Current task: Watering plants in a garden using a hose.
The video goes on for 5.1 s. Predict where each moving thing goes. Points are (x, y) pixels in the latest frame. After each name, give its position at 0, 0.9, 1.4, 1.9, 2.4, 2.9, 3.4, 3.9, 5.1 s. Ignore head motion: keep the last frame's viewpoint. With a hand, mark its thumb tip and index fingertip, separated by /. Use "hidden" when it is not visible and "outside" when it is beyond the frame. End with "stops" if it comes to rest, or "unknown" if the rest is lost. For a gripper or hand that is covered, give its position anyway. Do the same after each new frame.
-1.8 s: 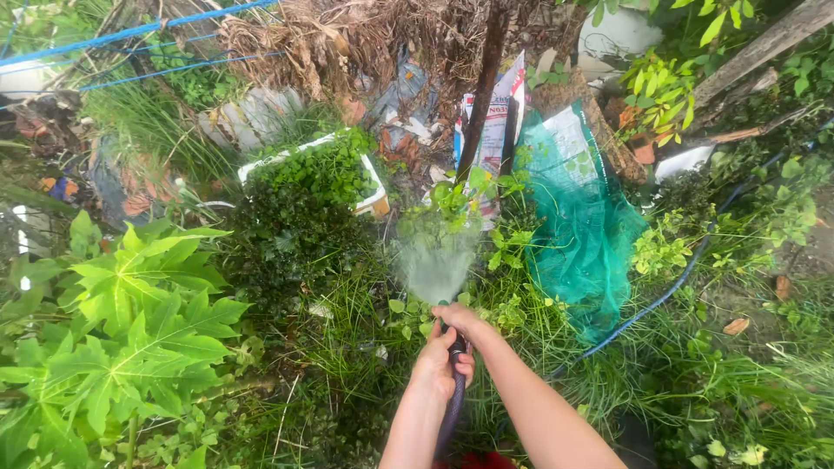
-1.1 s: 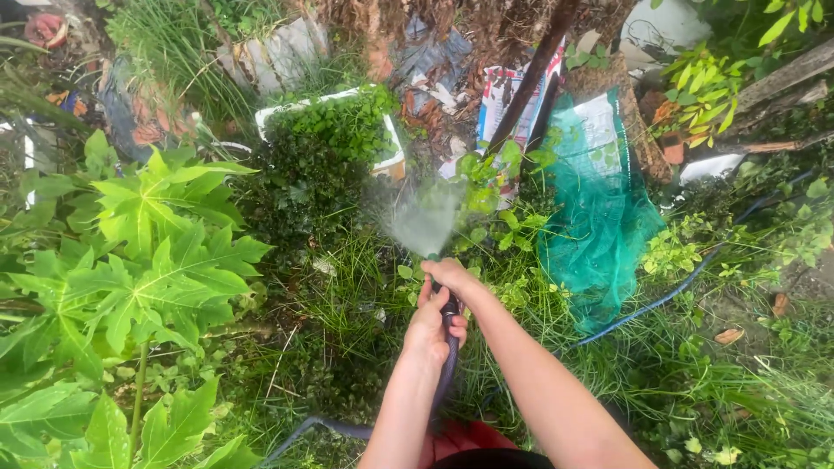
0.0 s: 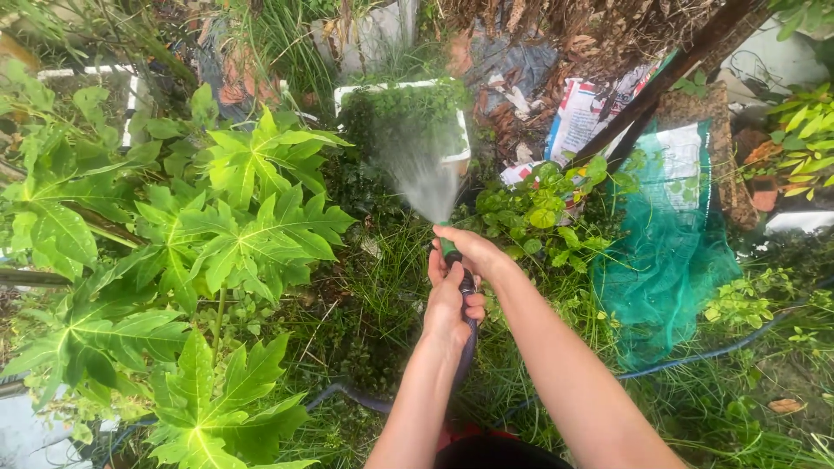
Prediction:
purple garden hose with green spray nozzle: (461, 275) (470, 273) (478, 280) (472, 284) (467, 284) (475, 284) (480, 291) (516, 334) (671, 353)
left hand: (454, 264)/(439, 250) (466, 266)/(456, 251) (476, 270)/(464, 253) (470, 277)/(454, 261) (465, 275)/(450, 261) (473, 278)/(458, 263) (479, 285)/(465, 270) (525, 319)/(523, 307) (690, 360)/(685, 339)
right hand: (436, 227)/(435, 246) (456, 230)/(449, 244) (462, 228)/(453, 248) (448, 235)/(439, 255) (444, 237)/(436, 260) (452, 236)/(445, 258) (459, 241)/(451, 264) (504, 292)/(497, 304) (706, 316)/(676, 321)

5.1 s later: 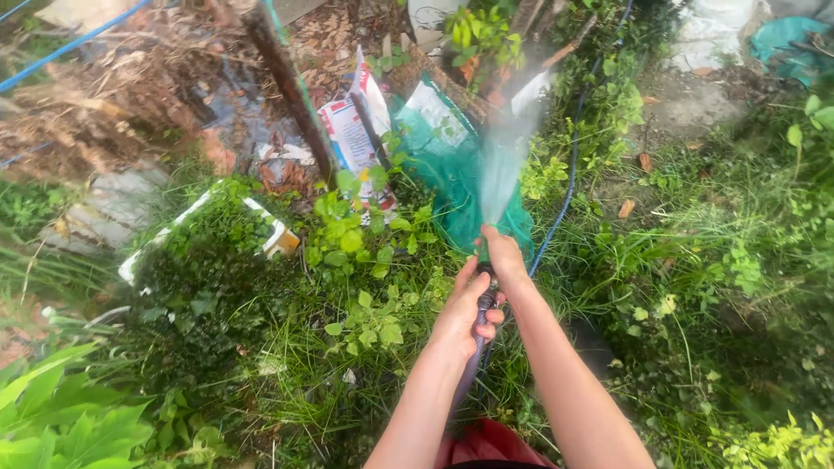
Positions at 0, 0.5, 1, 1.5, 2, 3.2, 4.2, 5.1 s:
purple garden hose with green spray nozzle: (485, 272) (480, 270) (487, 269) (501, 263) (516, 264) (663, 326) (651, 350) outside
left hand: (484, 274)/(478, 258) (487, 276)/(472, 256) (498, 276)/(479, 250) (510, 270)/(473, 250) (521, 291)/(492, 266) (672, 331)/(677, 315) (651, 373)/(653, 343) outside
right hand: (487, 226)/(480, 243) (484, 230)/(465, 245) (496, 227)/(475, 238) (510, 221)/(489, 230) (527, 215)/(505, 221) (677, 321)/(665, 312) (687, 332)/(664, 322) outside

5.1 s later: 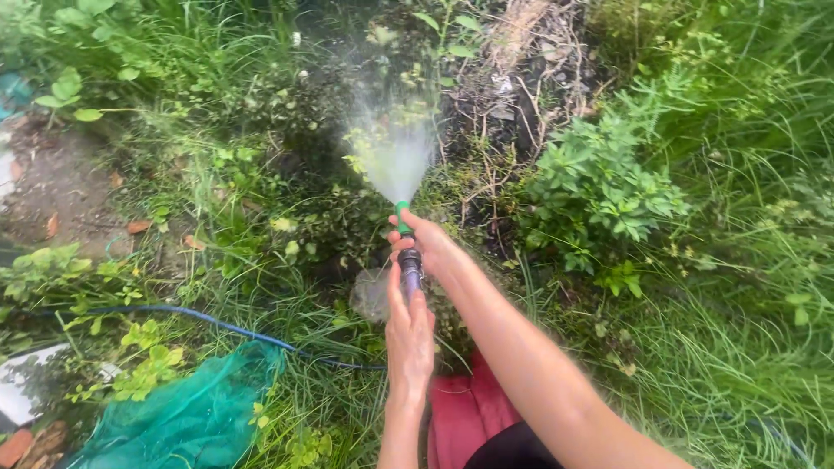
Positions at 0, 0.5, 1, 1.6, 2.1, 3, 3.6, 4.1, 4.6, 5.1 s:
purple garden hose with green spray nozzle: (409, 261) (438, 271) (459, 260) (466, 261) (448, 287) (444, 279) (350, 238) (314, 225) (252, 193) (185, 75)
left hand: (414, 286)/(395, 266) (463, 290)/(433, 268) (491, 281)/(457, 255) (491, 258)/(456, 241) (480, 288)/(451, 263) (462, 287)/(424, 267) (328, 263)/(318, 235) (287, 255)/(272, 223) (224, 238)/(215, 205) (130, 91)/(122, 62)
right hand: (405, 208)/(394, 219) (426, 221)/(411, 232) (445, 213)/(429, 223) (452, 209)/(435, 219) (429, 237)/(414, 248) (434, 226)/(422, 236) (362, 188)/(346, 198) (334, 172)/(318, 185) (276, 132)/(263, 142) (227, 30)/(214, 37)

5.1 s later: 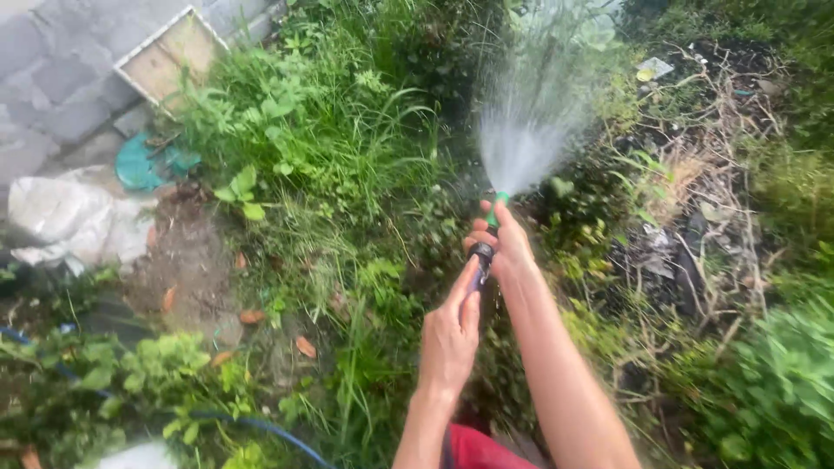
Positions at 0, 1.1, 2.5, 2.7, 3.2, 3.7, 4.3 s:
purple garden hose with green spray nozzle: (482, 254) (332, 155) (177, 128) (180, 77) outside (258, 76) (165, 94)
left hand: (476, 293)/(471, 259) (300, 164)/(302, 136) (104, 155)/(99, 160) (84, 75)/(87, 78) outside (171, 33)/(178, 44) (64, 47)/(72, 58)
right hand: (502, 199)/(484, 202) (363, 128)/(347, 133) (212, 124)/(191, 119) (229, 80)/(207, 71) outside (315, 93)/(301, 82) (229, 116)/(219, 107)

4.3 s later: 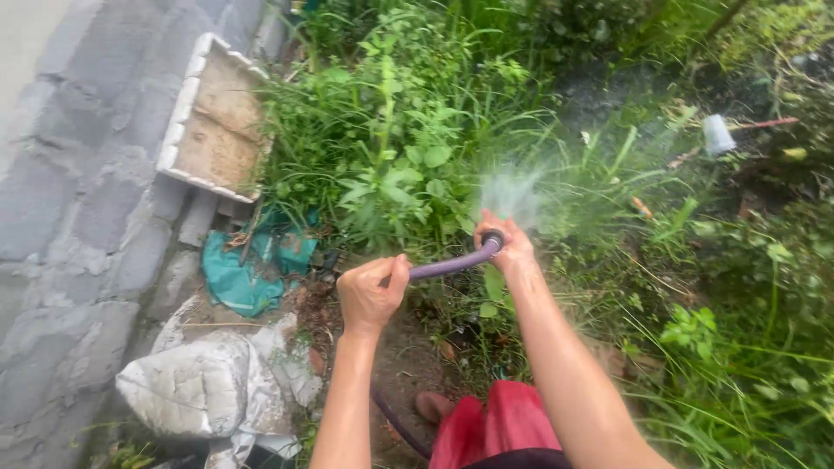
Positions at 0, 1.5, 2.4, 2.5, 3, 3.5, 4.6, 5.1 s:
purple garden hose with green spray nozzle: (491, 242) (255, 79) (273, 38) (276, 38) (287, 36) (284, 33) (305, 16) (313, 19)
left hand: (402, 256)/(405, 263) (245, 94)/(247, 94) (262, 69)/(259, 57) (265, 69)/(262, 56) (279, 66)/(285, 59) (264, 14)/(279, 28) outside/(300, 1) (294, 3)/(309, 5)
right hand: (510, 220)/(485, 210) (262, 36)/(250, 55) outside outside outside outside outside outside

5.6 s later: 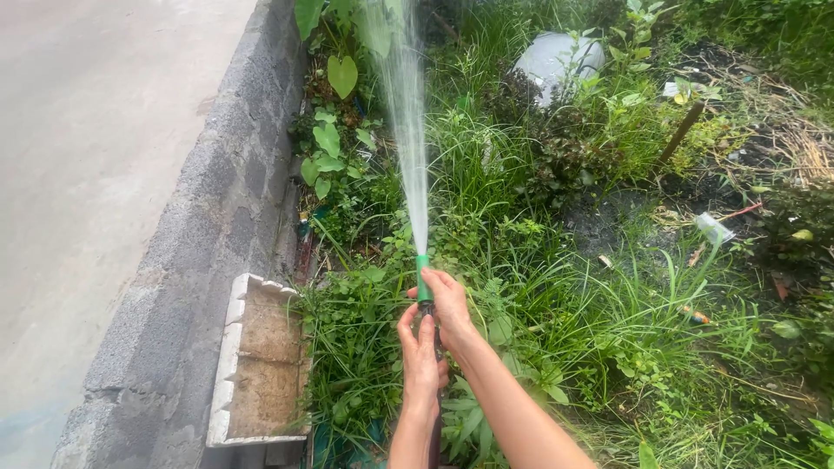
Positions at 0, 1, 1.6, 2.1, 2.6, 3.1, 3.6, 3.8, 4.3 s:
purple garden hose with green spray nozzle: (427, 317) (432, 326) (422, 324) (416, 329) (396, 353) (372, 382) (351, 413) stops
left hand: (422, 316)/(418, 309) (430, 324)/(424, 317) (419, 325)/(414, 318) (412, 328)/(407, 324) (398, 354)/(388, 348) (380, 383)/(356, 373) (356, 417)/(328, 403) (355, 425)/(324, 413) (355, 423)/(316, 419)
right hand: (426, 270)/(421, 272) (425, 277)/(418, 283) (414, 278)/(409, 286) (414, 282)/(405, 292) (392, 306)/(374, 310) (360, 339)/(358, 346) (345, 369)/(343, 378) (339, 376)/(326, 383) (337, 369)/(324, 381)

